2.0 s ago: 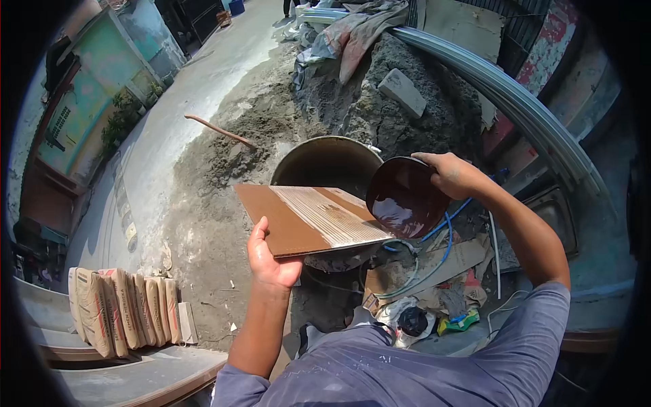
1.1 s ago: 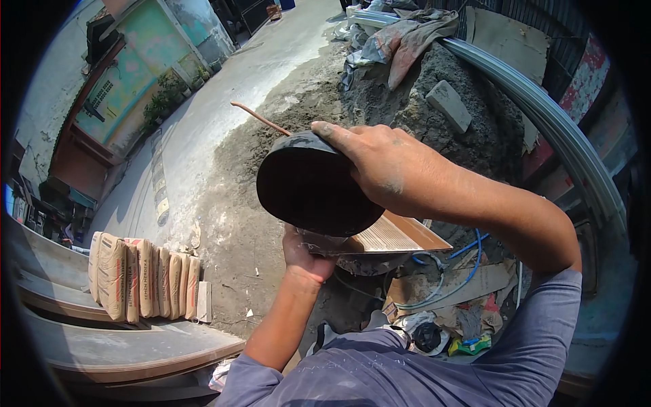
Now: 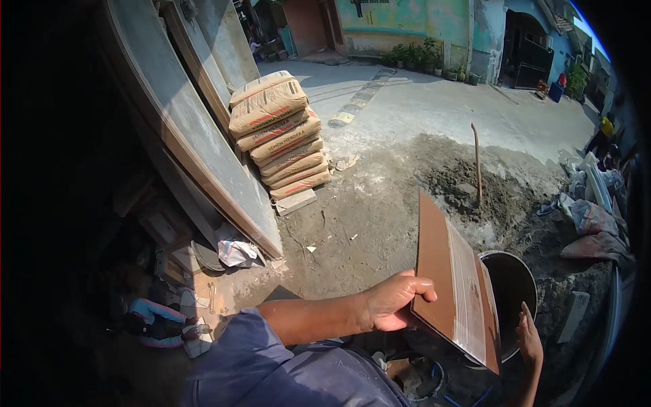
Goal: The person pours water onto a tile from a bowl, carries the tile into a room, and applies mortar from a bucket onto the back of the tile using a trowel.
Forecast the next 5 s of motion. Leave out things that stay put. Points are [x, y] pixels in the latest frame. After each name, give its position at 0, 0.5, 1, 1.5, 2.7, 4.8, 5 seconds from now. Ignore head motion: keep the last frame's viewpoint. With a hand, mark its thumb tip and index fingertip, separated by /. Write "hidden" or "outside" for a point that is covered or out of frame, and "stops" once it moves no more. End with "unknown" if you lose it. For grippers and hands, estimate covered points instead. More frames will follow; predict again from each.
brown-backed ceramic tile with white ribs: [458, 285] [343, 228] [280, 252] [254, 275] [247, 295] [115, 350] [108, 344]
left hand: [435, 296]/[447, 287] [339, 242]/[347, 231] [292, 248]/[295, 243] [242, 272]/[248, 271] outside [115, 399]/[115, 398] [100, 384]/[96, 380]
right hand: [524, 317]/[525, 304] [434, 298]/[427, 257] [349, 250]/[338, 242] [298, 246]/[287, 248] [257, 273]/[257, 269] [116, 349]/[116, 347] [108, 345]/[109, 343]

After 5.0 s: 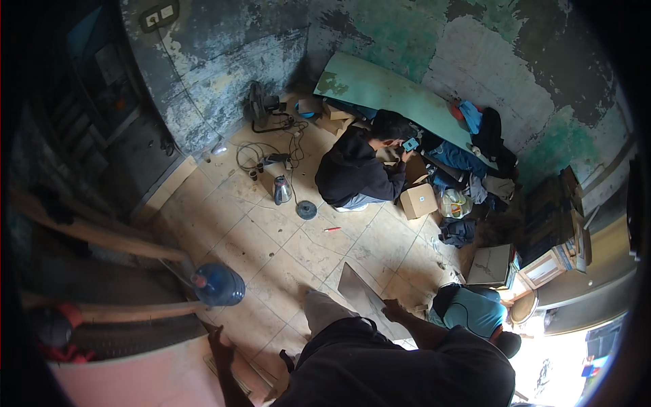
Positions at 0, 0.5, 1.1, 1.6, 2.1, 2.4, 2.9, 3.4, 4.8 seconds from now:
brown-backed ceramic tile with white ribs: [366, 299] [287, 224] [199, 158] [154, 138] [134, 121] [133, 114] [122, 94] [114, 80] [121, 78]
left hand: [234, 345]/[223, 328] [217, 317]/[214, 319] [130, 200]/[129, 203] [107, 185]/[105, 189] [98, 174]/[100, 176] [88, 138]/[88, 143] [97, 120]/[101, 118] [110, 81]/[112, 86] [114, 77]/[115, 77]
right hand: [382, 310]/[381, 305] [304, 230]/[308, 228] [207, 157]/[212, 156] [159, 135]/[163, 135] [137, 118]/[141, 119] [134, 113]/[139, 111] [124, 93]/[125, 94] [116, 77]/[117, 78] [131, 75]/[131, 78]

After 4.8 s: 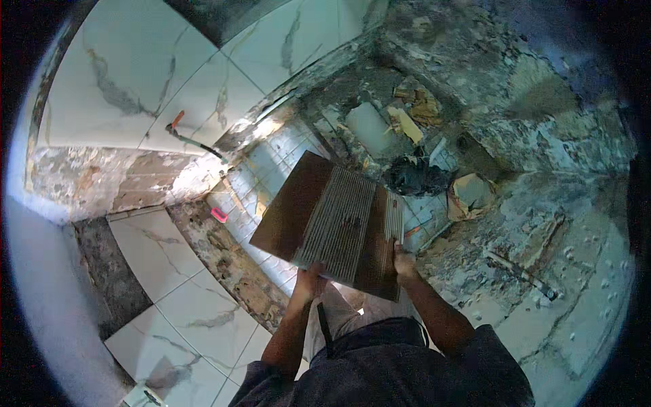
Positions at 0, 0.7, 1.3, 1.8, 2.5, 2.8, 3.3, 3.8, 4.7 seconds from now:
brown-backed ceramic tile with white ribs: [334, 224] [501, 239] [549, 259] outside [306, 195] [335, 138] [341, 179] [308, 282] [365, 201]
left hand: [322, 268]/[322, 258] [338, 304]/[347, 276] [299, 377]/[296, 310] [142, 378]/[126, 329] [216, 387]/[207, 321] [172, 233]/[206, 179] [290, 305]/[314, 284] [345, 269]/[346, 247] [362, 247]/[358, 242]
right hand: [395, 248]/[391, 246] [502, 359]/[501, 346] [500, 349]/[498, 328] [574, 344]/[580, 315] [503, 207]/[464, 194] [550, 68]/[522, 90] [380, 13]/[406, 20] [229, 336]/[246, 313] [399, 144]/[390, 141]

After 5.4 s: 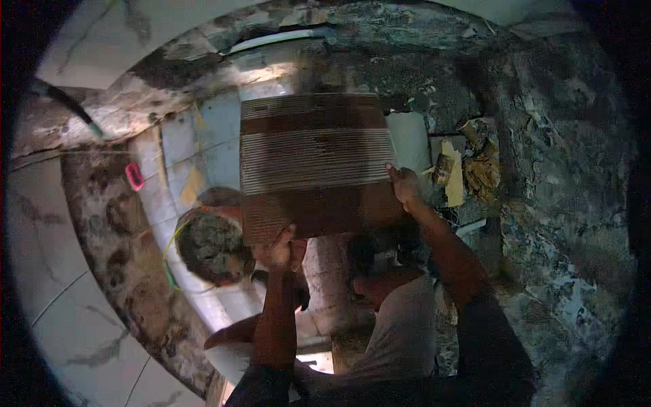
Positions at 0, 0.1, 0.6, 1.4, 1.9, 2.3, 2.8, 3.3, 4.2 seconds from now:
brown-backed ceramic tile with white ribs: [317, 165] [317, 160] [311, 154] [307, 151] [289, 152] [310, 149] [308, 153] [312, 148] [307, 155]
black plastic bag: [387, 247] [387, 247] [387, 247] [387, 247] [422, 239] [434, 240] [430, 239] [435, 238] [429, 242]
left hand: [291, 232]/[295, 227] [285, 225]/[285, 217] [280, 211]/[286, 202] [287, 211]/[285, 201] [269, 211]/[279, 211] [282, 203]/[286, 205] [287, 199]/[290, 206] [292, 196]/[293, 202] [325, 199]/[320, 205]
right hand: [394, 176]/[398, 176] [373, 166]/[382, 176] [360, 167]/[369, 164] [437, 276]/[440, 276] [413, 247]/[414, 244] [420, 240]/[425, 236] [410, 240]/[415, 236] [417, 235]/[419, 233] [451, 242]/[450, 236]

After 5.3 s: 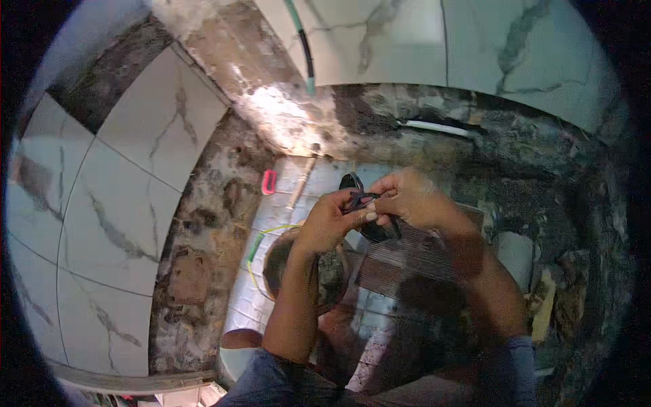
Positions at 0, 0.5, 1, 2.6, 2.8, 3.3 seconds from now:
dark safety glasses: [368, 211] [310, 221] [305, 288] [407, 278] hidden hidden
left hand: [371, 211]/[367, 202] [282, 193]/[284, 195] [297, 221]/[309, 223] [391, 269]/[397, 265] [381, 235]/[381, 229] [375, 201]/[370, 197]
right hand: [374, 205]/[371, 205] [324, 196]/[313, 191] [301, 230]/[294, 234] [411, 274]/[403, 266] [455, 300]/[448, 285] [526, 297]/[527, 298]

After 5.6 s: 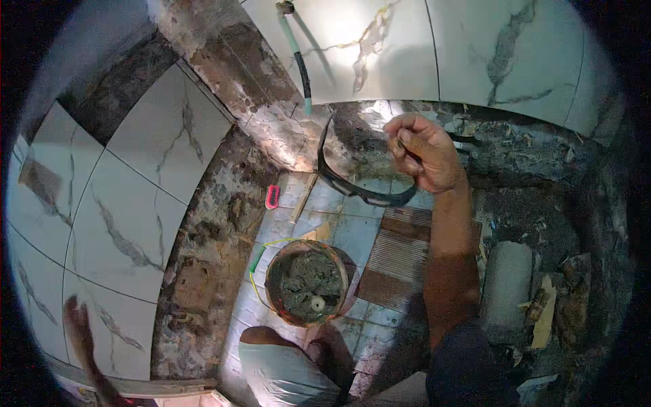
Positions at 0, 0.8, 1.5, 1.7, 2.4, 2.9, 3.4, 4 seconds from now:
dark safety glasses: [368, 191] [355, 231] [336, 203] [339, 210] [349, 218] [346, 203] [331, 186] [295, 200]
left hand: [80, 308]/[74, 297] [296, 235]/[290, 221] [258, 222]/[248, 216] [264, 198]/[254, 179] [309, 235]/[293, 186] [309, 229]/[293, 183] [285, 217]/[267, 170] [267, 236]/[240, 191]
right hand: [405, 131]/[389, 128] [444, 289]/[443, 240] [489, 264]/[501, 236] [442, 201]/[453, 184] [444, 208]/[448, 207] [411, 177]/[417, 154] [388, 207]/[392, 137] [349, 217]/[352, 165]

